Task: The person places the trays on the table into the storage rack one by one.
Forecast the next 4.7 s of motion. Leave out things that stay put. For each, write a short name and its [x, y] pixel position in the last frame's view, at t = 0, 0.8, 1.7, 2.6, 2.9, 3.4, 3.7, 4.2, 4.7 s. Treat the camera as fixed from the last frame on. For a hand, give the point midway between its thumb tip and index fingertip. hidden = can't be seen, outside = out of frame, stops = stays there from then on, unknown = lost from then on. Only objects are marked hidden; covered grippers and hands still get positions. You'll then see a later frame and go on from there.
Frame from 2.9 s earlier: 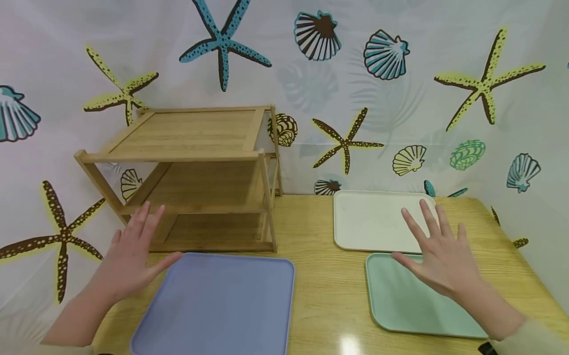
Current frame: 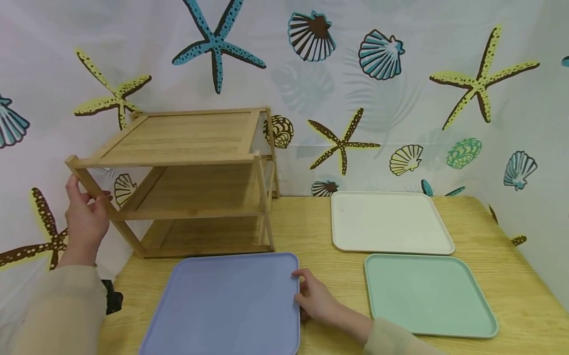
large lavender-blue tray: [225, 305] [247, 298] [275, 276] [289, 215] [284, 190] [269, 161] [257, 155] [224, 146] [212, 148]
right hand: [278, 275] [294, 263] [330, 236] [360, 185] [359, 167] [333, 139] [316, 135] [284, 126] [274, 135]

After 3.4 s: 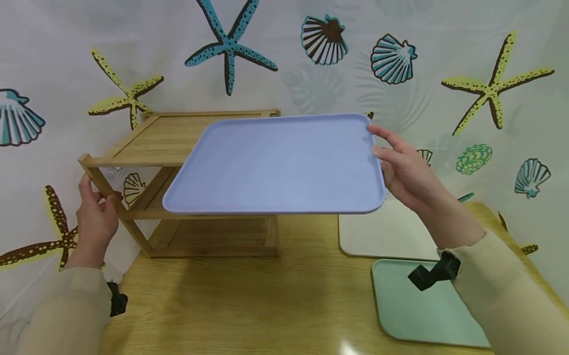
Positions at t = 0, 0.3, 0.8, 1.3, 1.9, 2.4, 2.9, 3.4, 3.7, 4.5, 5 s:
large lavender-blue tray: [281, 163] [268, 156] [234, 148] [222, 149] [221, 149] [207, 143] [196, 135] [186, 132] stops
right hand: [346, 142] [328, 137] [295, 128] [285, 137] [278, 173] [265, 165] [246, 157] [236, 156] [234, 155] [312, 188] [378, 236]

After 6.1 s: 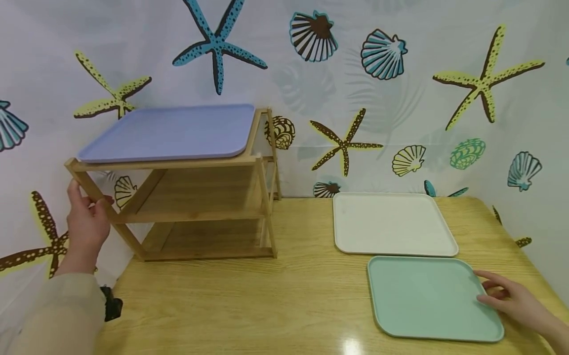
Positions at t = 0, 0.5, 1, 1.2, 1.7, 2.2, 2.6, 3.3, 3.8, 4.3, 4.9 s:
mint green tray: [433, 298] [429, 296] [427, 290] [427, 288] [387, 266] [322, 263] [272, 254] [223, 243] [200, 231] [198, 221] [200, 214]

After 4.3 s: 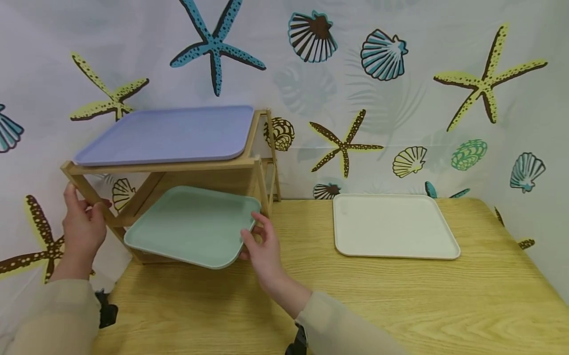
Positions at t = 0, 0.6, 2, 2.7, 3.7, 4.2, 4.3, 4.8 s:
mint green tray: [196, 224] [198, 217] [201, 192] stops
right hand: [236, 216] [230, 223] [228, 203] [265, 222] [404, 229] [417, 229] [416, 231] [419, 239]

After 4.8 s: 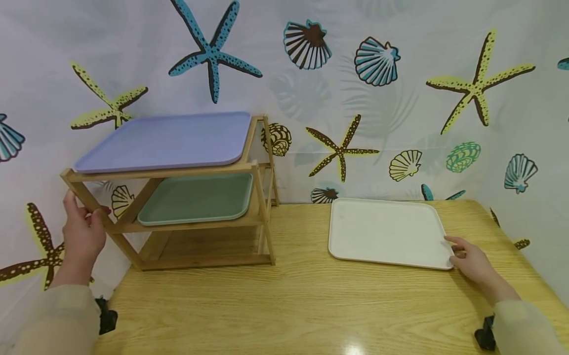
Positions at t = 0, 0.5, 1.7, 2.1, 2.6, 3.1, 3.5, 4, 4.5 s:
white tray: [389, 233] [391, 237] [372, 265] [342, 289] [283, 306] [223, 324] [200, 310] [192, 284] [202, 262]
right hand: [417, 241] [419, 244] [424, 269] [399, 283] unknown

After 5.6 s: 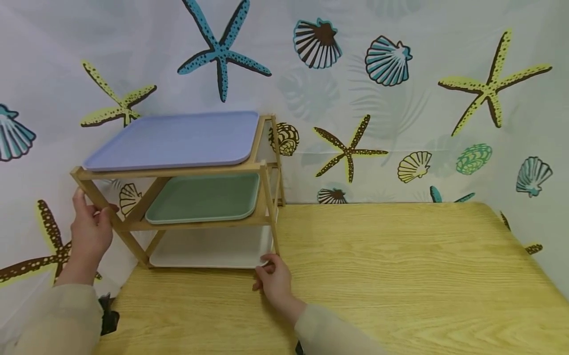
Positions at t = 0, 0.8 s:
right hand: [247, 254] [242, 243]

